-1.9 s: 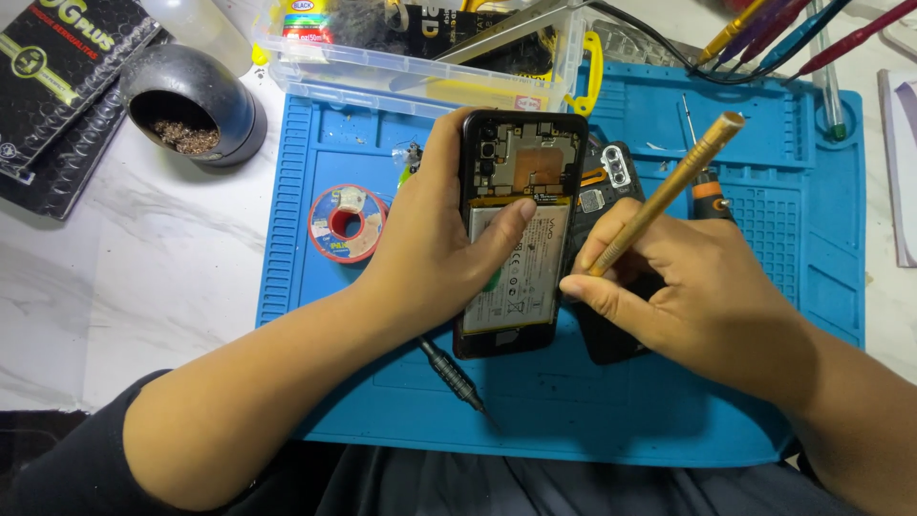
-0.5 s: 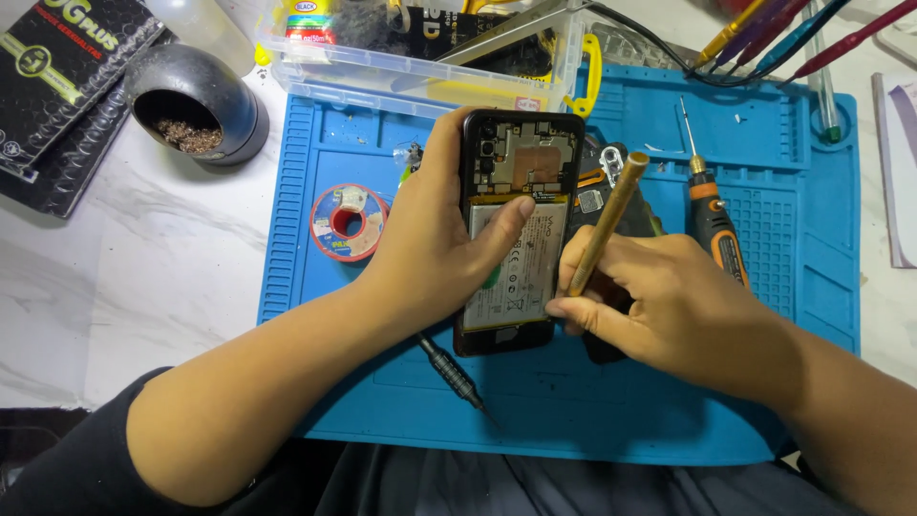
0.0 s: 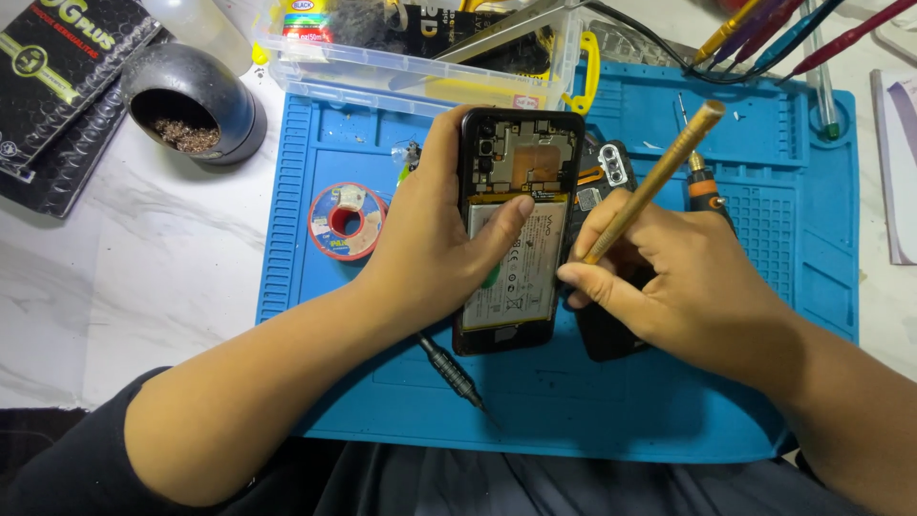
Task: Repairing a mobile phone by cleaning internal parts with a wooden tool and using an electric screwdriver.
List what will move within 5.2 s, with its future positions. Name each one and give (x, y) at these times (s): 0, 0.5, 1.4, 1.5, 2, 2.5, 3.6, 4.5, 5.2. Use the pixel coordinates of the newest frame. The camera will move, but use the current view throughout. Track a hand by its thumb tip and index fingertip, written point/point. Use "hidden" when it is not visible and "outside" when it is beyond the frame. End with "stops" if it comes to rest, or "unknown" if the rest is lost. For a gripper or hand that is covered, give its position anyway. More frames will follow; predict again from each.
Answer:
opened black smartphone with exposed battery: (517, 231) (518, 232) (516, 233) (516, 232) (516, 232) (515, 233) (463, 142) (436, 115) (446, 114)
gold-handled scraping tool: (645, 192) (604, 227) (628, 228) (628, 214) (623, 219) (602, 231) (737, 297) (653, 355) (651, 344)
left hand: (528, 199)/(490, 113) (528, 197)/(494, 112) (528, 201)/(494, 117) (529, 200)/(495, 115) (529, 200)/(491, 114) (528, 197)/(493, 114) (429, 106)/(399, 61) (432, 120)/(364, 34) (411, 101)/(367, 30)
right hand: (563, 281)/(575, 269) (551, 311)/(563, 305) (562, 302)/(569, 295) (560, 294)/(572, 283) (555, 302)/(573, 287) (550, 317)/(563, 307) (628, 220)/(658, 237) (591, 263)/(592, 270) (591, 260)/(592, 268)

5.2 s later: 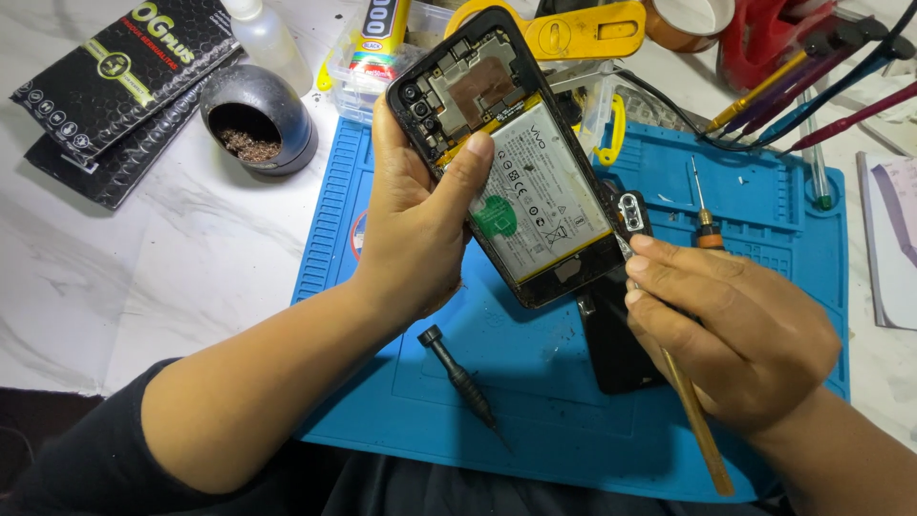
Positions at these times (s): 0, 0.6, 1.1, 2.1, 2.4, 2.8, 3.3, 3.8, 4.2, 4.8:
opened black smartphone with exposed battery: (506, 156) (508, 160) (507, 160) (521, 166) (521, 166) (518, 167) (519, 169) (526, 157) (510, 178) (559, 233)
gold-handled scraping tool: (678, 373) (679, 377) (678, 378) (675, 373) (669, 373) (542, 381) (529, 348) (530, 362) stops
orange and black electric rotary screwdriver: (709, 239) (709, 239) (709, 239) (709, 239) (709, 239) (709, 239) (709, 239) (709, 239) (745, 358) (910, 486)
left hand: (481, 143)/(445, 80) (459, 133)/(441, 76) (488, 164)/(438, 76) (495, 199)/(465, 80) (497, 199)/(466, 83) (493, 194)/(471, 82) (500, 193)/(474, 77) (503, 174)/(465, 88) (490, 177)/(482, 143) (529, 261)/(553, 181)
right hand: (624, 294)/(624, 301) (619, 284)/(626, 295) (617, 282)/(625, 298) (616, 282)/(625, 298) (610, 299)/(610, 301) (580, 347)/(570, 337) (567, 358)/(554, 348) (783, 224)/(794, 218) (720, 358)/(769, 354) outside/(895, 399)

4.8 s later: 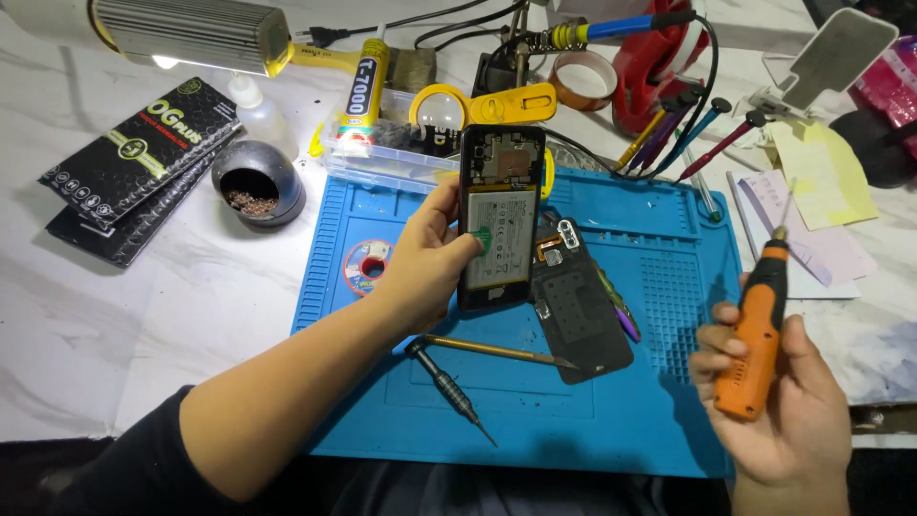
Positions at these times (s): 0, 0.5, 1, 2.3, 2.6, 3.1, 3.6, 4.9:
opened black smartphone with exposed battery: (499, 215) (500, 212) (486, 200) (475, 190) (464, 183) (466, 184) (473, 187) (379, 140)
orange and black electric rotary screwdriver: (757, 321) (642, 285) (619, 240) (574, 295) (553, 298) (548, 295) (554, 294) (572, 296)
left hand: (481, 239)/(487, 180) (481, 237)/(487, 179) (467, 225)/(475, 168) (463, 224)/(447, 153) (453, 216)/(438, 149) (456, 219)/(437, 146) (461, 224)/(448, 151) (401, 158)/(374, 133)
right hand: (787, 318)/(747, 283) (634, 363)/(619, 249) (617, 321)/(595, 232) (570, 349)/(596, 280) (561, 346)/(574, 279) (556, 343)/(569, 275) (559, 344)/(574, 275) (580, 346)/(598, 281)

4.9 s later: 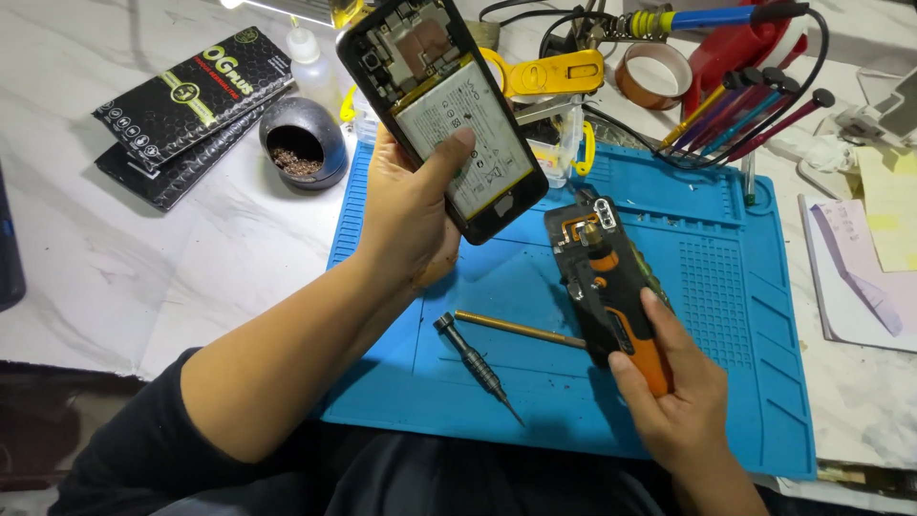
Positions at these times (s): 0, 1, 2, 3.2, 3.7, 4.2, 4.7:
opened black smartphone with exposed battery: (443, 115) (439, 114) (442, 117) (452, 123) stops

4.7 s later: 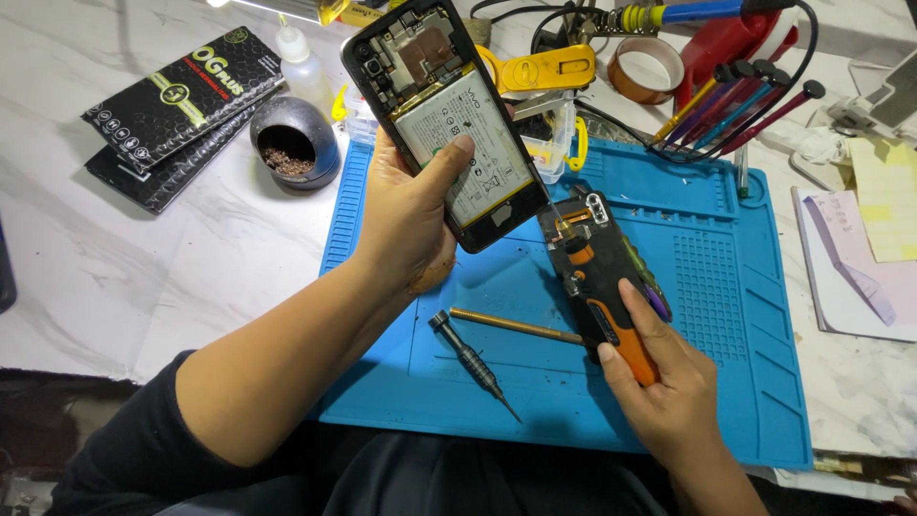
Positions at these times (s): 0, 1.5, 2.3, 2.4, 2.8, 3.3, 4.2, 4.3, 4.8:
opened black smartphone with exposed battery: (447, 122) (458, 130) (461, 134) (461, 134) (465, 138) (469, 142) (481, 151) (481, 151) (485, 157)
left hand: (463, 141)/(434, 110) (474, 150)/(447, 118) (478, 156)/(452, 119) (478, 156)/(452, 116) (481, 160)/(455, 124) (485, 166)/(458, 128) (499, 175)/(473, 136) (498, 174)/(476, 136) (503, 179)/(481, 138)

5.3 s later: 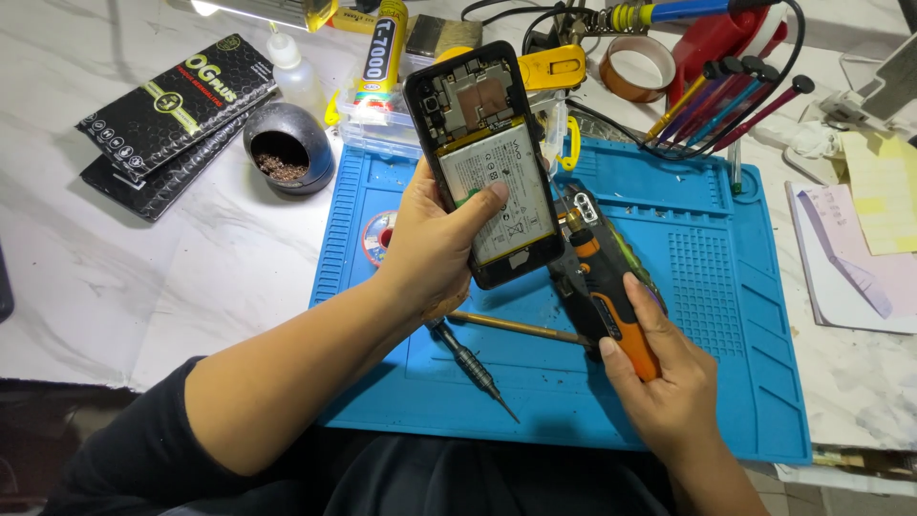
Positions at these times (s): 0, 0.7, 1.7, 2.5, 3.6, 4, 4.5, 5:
opened black smartphone with exposed battery: (484, 166) (493, 174) (503, 181) (537, 224) (549, 256) (560, 264) stops
orange and black electric rotary screwdriver: (608, 294) (612, 294) (618, 292) (855, 311) (801, 334) (785, 333) stops
left hand: (501, 190)/(481, 153) (508, 195)/(494, 157) (516, 204)/(505, 159) (533, 253)/(532, 167) (545, 264)/(555, 210) (553, 277)/(561, 218) (551, 280)/(564, 224) (552, 283)/(564, 229)
right hand: (607, 345)/(634, 284) (613, 345)/(640, 282) (615, 341)/(646, 279) outside (827, 335)/(820, 327) (801, 333)/(811, 323) stops

